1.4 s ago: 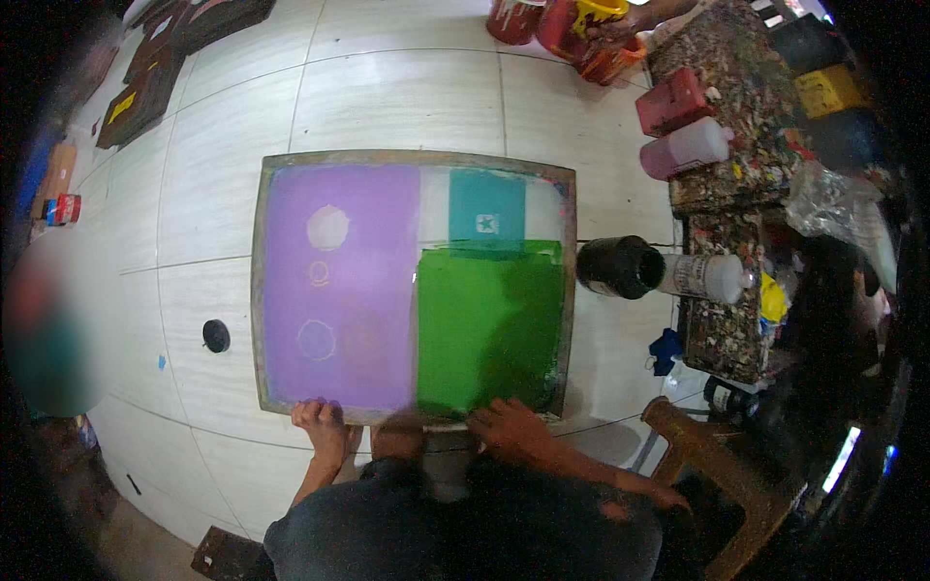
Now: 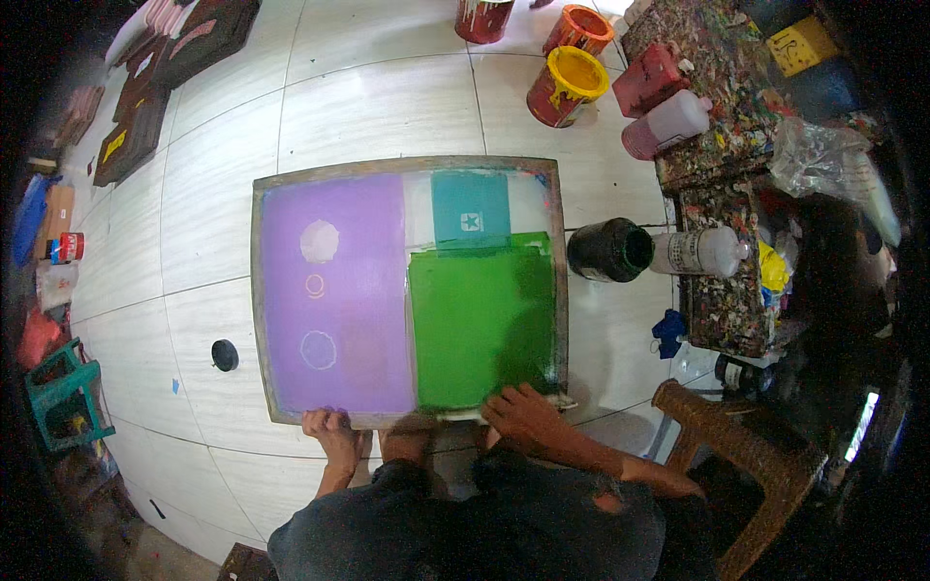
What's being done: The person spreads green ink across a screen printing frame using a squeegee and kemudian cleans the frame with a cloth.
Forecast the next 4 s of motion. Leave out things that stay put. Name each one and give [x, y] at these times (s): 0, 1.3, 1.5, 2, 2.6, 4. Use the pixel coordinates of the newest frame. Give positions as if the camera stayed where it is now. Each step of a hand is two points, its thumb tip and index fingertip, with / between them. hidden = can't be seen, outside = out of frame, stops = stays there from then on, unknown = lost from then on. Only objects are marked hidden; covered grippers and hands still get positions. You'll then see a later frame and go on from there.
wooden screen printing frame: [411, 290] [329, 256] [325, 250] [327, 256] [350, 276] [362, 279]
white flat squeegee: [487, 414] [639, 341] [644, 346] [640, 348] [544, 340] [437, 176]
left hand: [352, 419]/[340, 414] [129, 262]/[111, 251] [131, 255]/[111, 243] [140, 251]/[116, 237] [207, 220]/[171, 210] [242, 209]/[207, 208]
right hand: [497, 428]/[487, 405] [665, 331]/[649, 313] [669, 332]/[650, 314] [666, 335]/[647, 316] [562, 362]/[565, 335] [426, 192]/[408, 173]

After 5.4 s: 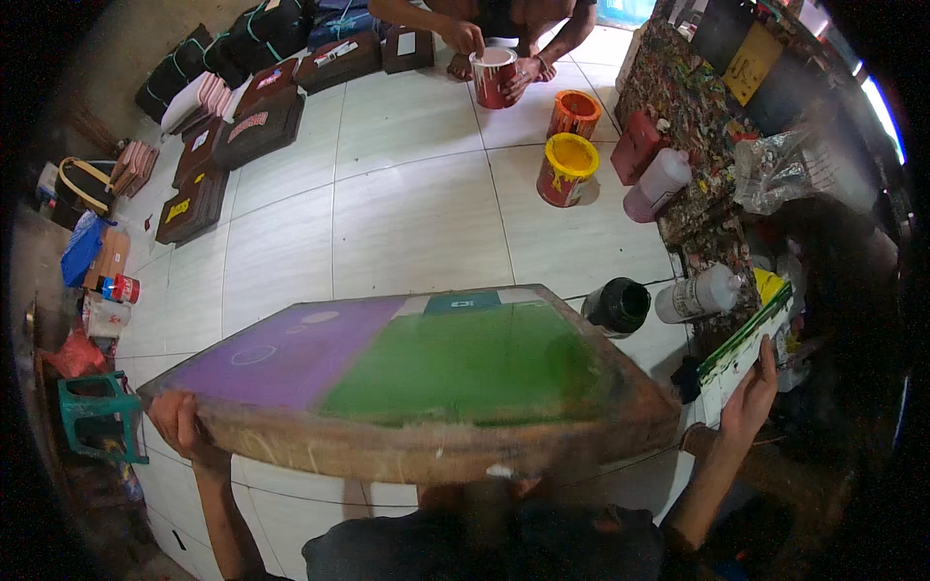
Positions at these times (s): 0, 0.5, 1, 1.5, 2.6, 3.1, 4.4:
wooden screen printing frame: [407, 360] [414, 357] [422, 370] [425, 371] [421, 346] stops
white flat squeegee: [744, 349] [754, 334] [690, 380] [658, 320] [512, 331] [533, 334] [603, 397]
black round jar lid: hidden hidden [276, 403] [276, 403] [276, 403] [276, 403] [619, 280]
left hand: [220, 403]/[187, 402] [334, 474]/[333, 473] [374, 481]/[371, 473] [374, 482]/[373, 475] [429, 376]/[446, 377] [456, 388]/[470, 388] [599, 310]/[603, 239]
right hand: [769, 352]/[761, 332] [770, 325]/[758, 305] [699, 367]/[688, 359] [682, 333]/[675, 333] [566, 410]/[569, 392] [531, 355]/[523, 347] [602, 416]/[589, 411]

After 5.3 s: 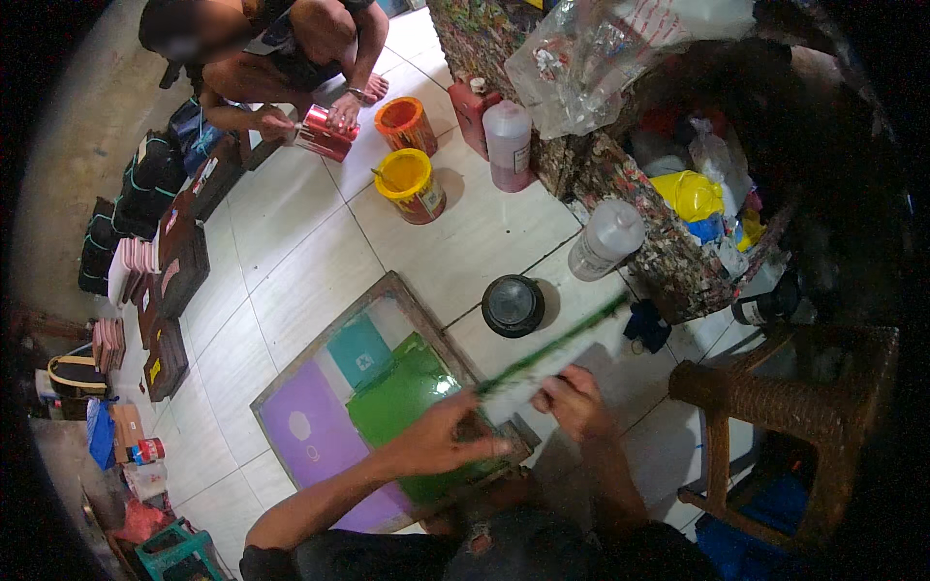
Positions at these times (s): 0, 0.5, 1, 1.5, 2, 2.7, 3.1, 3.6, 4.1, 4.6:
white flat squeegee: [541, 366] [298, 244] [353, 273] [448, 336] [490, 382] [462, 394] [413, 370] [352, 325] [398, 79] hidden
black ink jar: [513, 306] [513, 306] [553, 228] stops
black round jar lid: [510, 301] [534, 260] [557, 217] [559, 207] stops
blue cloth: [647, 327] [647, 327] [647, 327] [640, 321] [596, 328] [492, 334] [432, 342] [427, 444] [600, 388] [609, 388]
left hand: [504, 447]/[496, 414] [283, 319]/[303, 317] [332, 339]/[344, 344] [403, 350]/[404, 344] [458, 362]/[468, 356] [445, 345]/[450, 331] [376, 316]/[381, 305] [296, 294]/[305, 283] [335, 46]/[332, 41] outside/[453, 3]
right hand: [546, 384]/[537, 384] [425, 289]/[432, 234] [537, 255]/[538, 215] [636, 346]/[653, 329] [599, 324]/[600, 311] [502, 322]/[494, 303] [429, 362]/[425, 363] [430, 441]/[431, 441] [609, 383]/[587, 372] [613, 371]/[599, 372]

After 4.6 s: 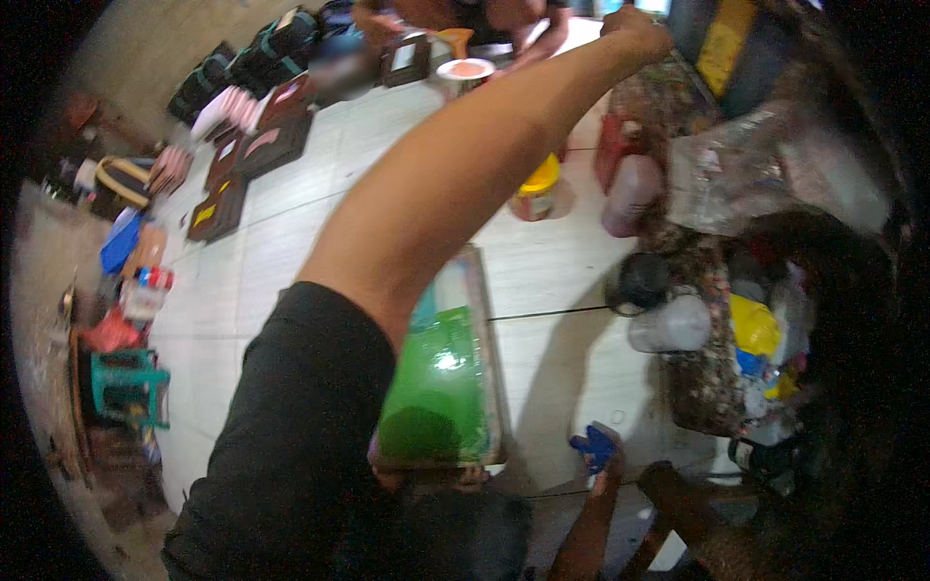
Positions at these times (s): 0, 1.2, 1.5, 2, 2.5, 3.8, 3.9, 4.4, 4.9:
wooden screen printing frame: [414, 363] [413, 372] [413, 370] [413, 368] [413, 367] [302, 307] [307, 307] [341, 297] [342, 301]
blue cloth: [593, 447] [504, 351] [521, 435] [475, 457] [417, 465] [499, 383] [500, 377] [451, 311] [401, 320]
left hand: [663, 47]/[647, 45] [298, 413]/[302, 416] [295, 412]/[302, 415] [295, 409]/[301, 414] [298, 407]/[300, 410] [195, 375]/[165, 351] [191, 371]/[160, 355] [206, 379]/[196, 374] [204, 385]/[192, 381]
right hand: [605, 435]/[593, 429] [517, 391]/[507, 358] [529, 472]/[522, 441] [474, 490]/[462, 466] [424, 498]/[399, 485] [516, 375]/[517, 366] [508, 374]/[517, 362] [464, 312]/[471, 293] [414, 330]/[414, 320]

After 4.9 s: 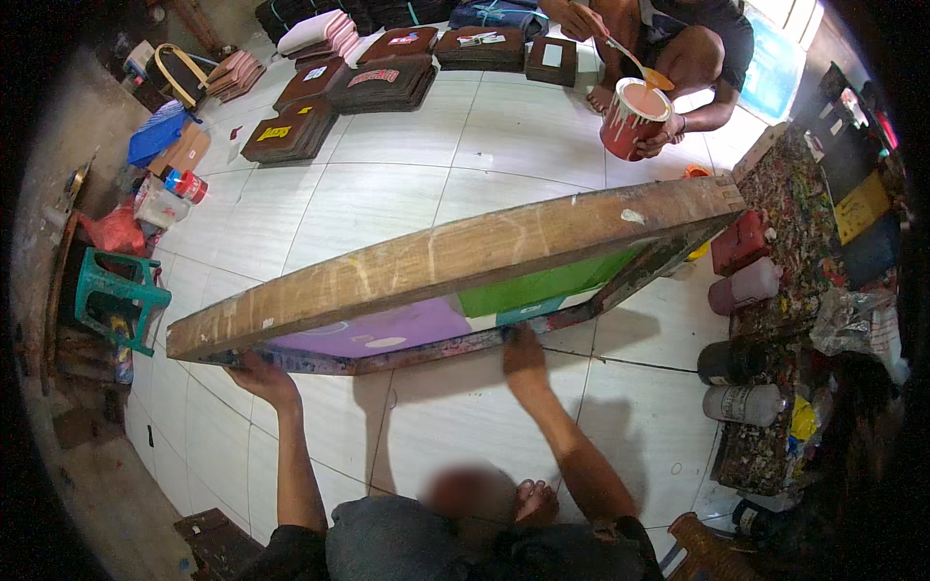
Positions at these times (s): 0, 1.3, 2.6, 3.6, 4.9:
wooden screen printing frame: [458, 295] [418, 267] [416, 241] [407, 373] hidden
blue cloth: [511, 333] [597, 405] [625, 403] hidden [448, 354]
left hand: [241, 347]/[220, 334] [198, 249]/[173, 168] [216, 234]/[169, 150] [559, 234]/[589, 149] unknown
right hand: [509, 344]/[512, 334] [596, 405]/[597, 399] [628, 395]/[632, 388] [488, 362]/[485, 338] [418, 370]/[415, 353]

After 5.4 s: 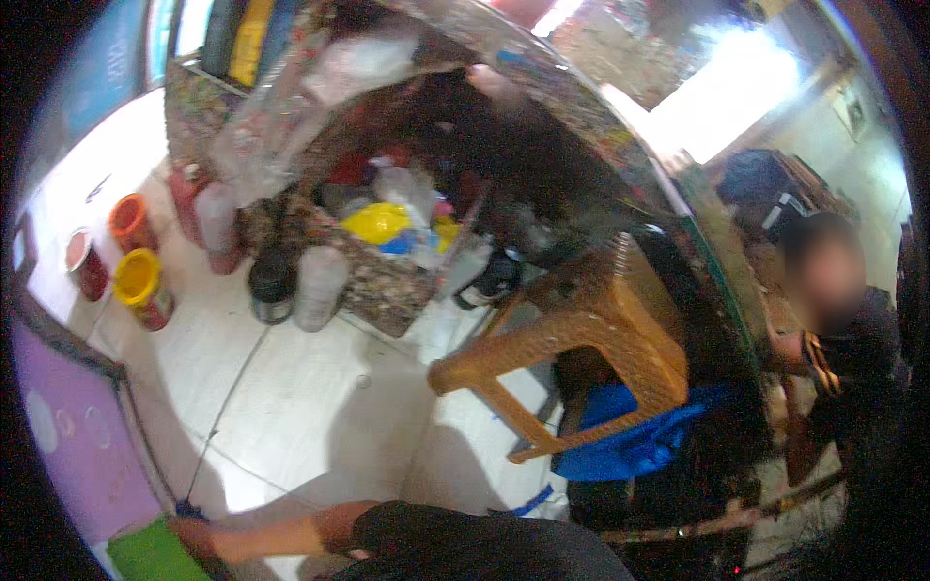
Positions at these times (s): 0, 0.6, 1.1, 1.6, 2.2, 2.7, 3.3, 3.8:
blue cloth: [189, 513] [236, 554] [200, 499] [248, 558] [231, 523] [273, 562] [228, 537] hidden
right hand: [183, 539]/[168, 523] outside [217, 536]/[189, 525] [256, 551]/[244, 547] [249, 533]/[220, 523] [292, 568]/[269, 576] [251, 562]/[233, 560] outside

